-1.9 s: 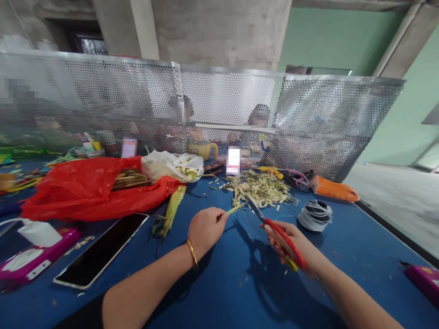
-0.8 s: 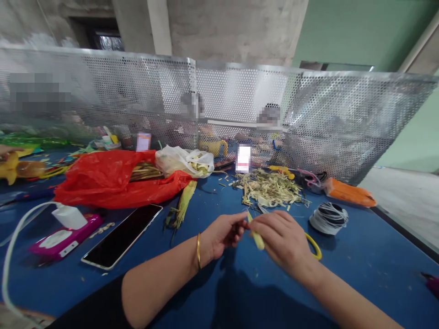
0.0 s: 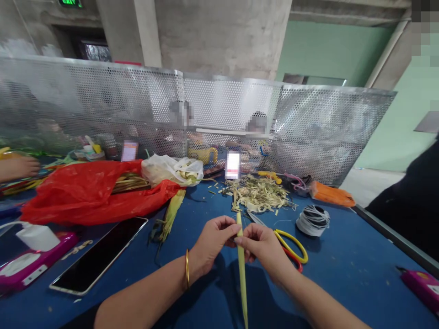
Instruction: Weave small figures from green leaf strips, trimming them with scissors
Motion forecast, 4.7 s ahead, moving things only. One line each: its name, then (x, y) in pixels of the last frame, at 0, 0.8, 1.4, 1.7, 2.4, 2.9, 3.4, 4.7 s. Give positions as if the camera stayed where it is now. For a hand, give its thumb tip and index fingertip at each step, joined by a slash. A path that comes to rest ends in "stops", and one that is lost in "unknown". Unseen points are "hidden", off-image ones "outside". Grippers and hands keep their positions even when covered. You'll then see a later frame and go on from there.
pale green leaf strips: (241, 260) (241, 266) (238, 268) (242, 268) (236, 273) (233, 275) (234, 275) (226, 269)
left hand: (245, 226)/(238, 231) (248, 237)/(238, 235) (245, 236)/(240, 233) (246, 233)/(236, 232) (245, 231)/(243, 236) (243, 232)/(242, 239) (242, 233)/(242, 239) (243, 225)/(237, 234)
right hand: (232, 238)/(244, 243) (239, 228)/(238, 230) (239, 230)/(246, 234) (241, 231)/(249, 234) (239, 231)/(243, 231) (239, 235)/(245, 236) (240, 236)/(246, 237) (238, 229)/(248, 238)

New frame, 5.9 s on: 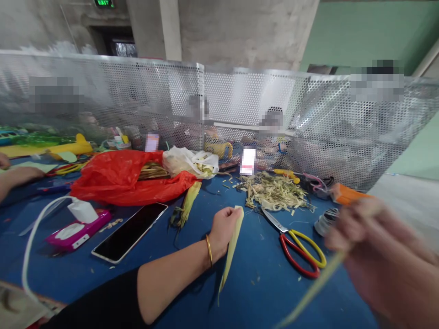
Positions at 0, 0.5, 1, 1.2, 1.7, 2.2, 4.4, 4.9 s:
pale green leaf strips: (231, 249) (258, 267) (259, 265) (254, 266) (254, 268) (252, 265) (240, 257) (266, 268)
left hand: (245, 209)/(240, 219) (262, 229)/(258, 232) (262, 229)/(257, 231) (260, 225)/(257, 233) (261, 226)/(259, 234) (261, 222)/(257, 231) (248, 212)/(241, 222) (265, 231)/(262, 237)
right hand: (330, 284)/(314, 261) (258, 223)/(264, 229) (256, 226)/(262, 230) (256, 229)/(260, 231) (257, 227)/(262, 232) (255, 226)/(261, 229) (320, 250)/(310, 261) (257, 226)/(258, 230)

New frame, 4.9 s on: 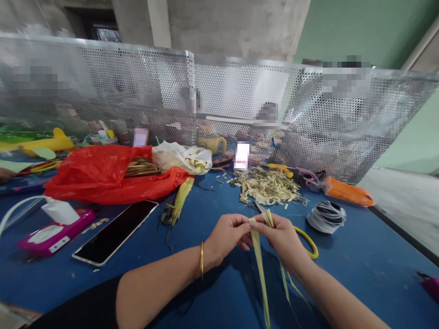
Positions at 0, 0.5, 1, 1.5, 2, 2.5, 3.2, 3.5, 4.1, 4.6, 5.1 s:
pale green leaf strips: (260, 263) (255, 269) (251, 270) (259, 271) (253, 269) (259, 271) (257, 272) (248, 270) (242, 268) (240, 262) (239, 261)
left hand: (259, 226)/(256, 231) (259, 232)/(250, 231) (255, 229)/(249, 227) (257, 229)/(249, 227) (257, 227)/(249, 227) (253, 223)/(252, 229) (251, 225)/(253, 230) (248, 221)/(250, 226) stops
right hand: (251, 221)/(252, 225) (250, 223)/(256, 231) (252, 223)/(257, 231) (253, 223)/(257, 231) (252, 224)/(250, 220) (253, 223)/(255, 228) (252, 224)/(255, 232) (248, 224)/(252, 227) (250, 225)/(255, 232) stops

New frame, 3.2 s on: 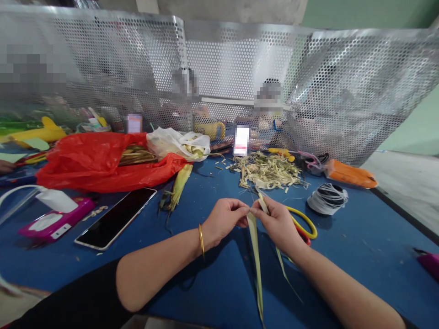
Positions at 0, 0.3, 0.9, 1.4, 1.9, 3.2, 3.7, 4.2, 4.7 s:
pale green leaf strips: (257, 252) (248, 251) (242, 249) (239, 244) (238, 242) (235, 218) (248, 237) (246, 234) (257, 244)
left hand: (251, 209)/(253, 214) (247, 205)/(250, 210) (247, 206)/(248, 210) (251, 204)/(248, 210) (248, 203)/(248, 208) (235, 189)/(233, 192) (256, 204)/(251, 208) (252, 199)/(247, 205) (265, 209)/(258, 217)
right hand: (252, 207)/(255, 215) (248, 208)/(252, 211) (249, 208)/(254, 215) (246, 208)/(258, 216) (246, 212)/(255, 218) (279, 236)/(286, 233) (252, 209)/(258, 196) (266, 194)/(261, 202) (261, 197)/(247, 190)

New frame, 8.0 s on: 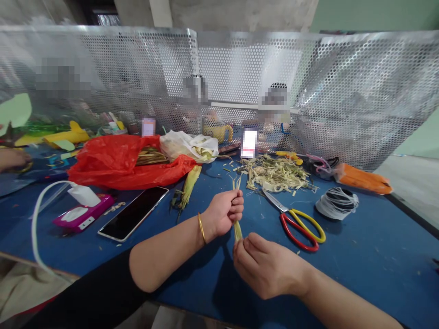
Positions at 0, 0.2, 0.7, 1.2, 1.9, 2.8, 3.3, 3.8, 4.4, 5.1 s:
pale green leaf strips: (237, 219) (233, 211) (249, 215) (247, 211) (239, 213) (230, 225) (230, 227) (251, 241) (241, 234) (230, 221)
grey and white thread spool: (336, 204) (336, 204) (336, 204) (336, 204) (336, 204) (336, 204) (336, 204) (330, 206) (316, 208) (323, 203)
length of thin white thread: hidden hidden hidden hidden hidden hidden hidden (298, 218) (290, 202) (254, 209)
left hand: (241, 193)/(240, 195) (246, 186)/(245, 198) (262, 215)/(261, 226) (260, 210)/(259, 221) (256, 209)/(256, 221) (256, 204)/(250, 211) (256, 205)/(250, 212) (277, 224)/(275, 229) (262, 211)/(264, 215) (249, 197)/(249, 201)
right hand: (237, 264)/(235, 256) (247, 234)/(243, 232) (262, 208)/(263, 213) (263, 205)/(264, 208) (271, 195)/(269, 199) (308, 203)/(301, 202) (311, 206)/(301, 206) (276, 250)/(275, 251) (314, 191)/(339, 189) (302, 208)/(305, 200)

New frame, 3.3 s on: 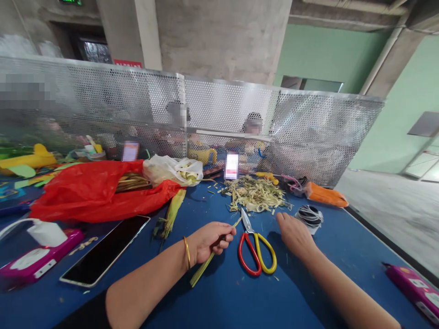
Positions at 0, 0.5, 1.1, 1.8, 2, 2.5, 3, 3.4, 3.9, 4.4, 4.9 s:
scissors with red and yellow handles: (254, 244) (254, 244) (254, 244) (254, 244) (250, 244) (303, 283) (275, 268) (279, 266) (283, 278) stops
pale green leaf strips: (214, 252) (235, 265) (225, 259) (215, 246) (214, 244) (214, 244) (216, 246) (208, 239) (217, 243) (219, 243) (231, 234)
grey and white thread spool: (309, 218) (298, 222) (290, 225) (295, 220) stops
length of thin white thread: hidden (274, 236) (268, 221) (237, 231) (235, 229) (234, 239) (236, 240) (229, 241) (234, 239) (249, 219) (257, 217)
left hand: (238, 227)/(233, 234) (258, 244)/(257, 249) (244, 233)/(246, 237) (232, 220)/(232, 223) (230, 218)/(231, 222) (231, 219)/(231, 223) (232, 221)/(233, 226) (231, 215)/(230, 221) (239, 221)/(237, 226) (238, 219)/(240, 225) (243, 228)/(242, 238)
right hand: (286, 223)/(279, 224) (257, 270)/(257, 272) (286, 210)/(305, 206) (278, 226)/(280, 219) (261, 260)/(254, 242) (293, 290)/(283, 277) (265, 248)/(264, 263) (279, 269)/(276, 258) (233, 230)/(234, 230) (255, 212)/(257, 221) (264, 207)/(266, 216)

